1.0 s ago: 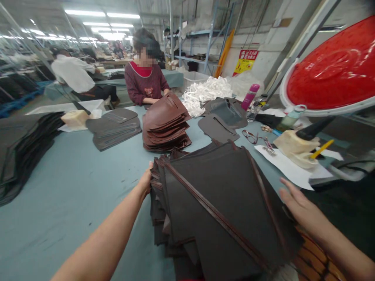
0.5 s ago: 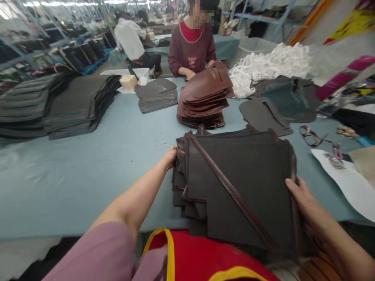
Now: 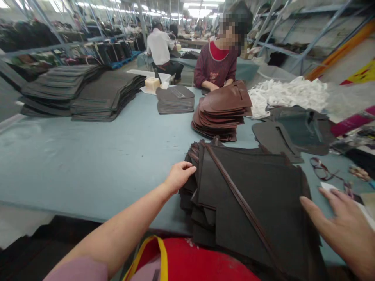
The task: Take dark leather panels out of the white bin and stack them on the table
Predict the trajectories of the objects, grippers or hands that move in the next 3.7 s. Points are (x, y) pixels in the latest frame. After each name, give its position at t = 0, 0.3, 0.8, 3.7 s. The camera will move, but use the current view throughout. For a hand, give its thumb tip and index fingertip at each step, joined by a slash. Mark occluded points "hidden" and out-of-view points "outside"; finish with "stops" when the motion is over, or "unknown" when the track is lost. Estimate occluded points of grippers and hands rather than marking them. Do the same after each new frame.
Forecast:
stack of dark leather panels: (249, 203) (236, 195) (230, 187) (288, 183)
left hand: (195, 168)/(194, 171) (196, 167)/(195, 166) (196, 155)/(194, 156) unknown

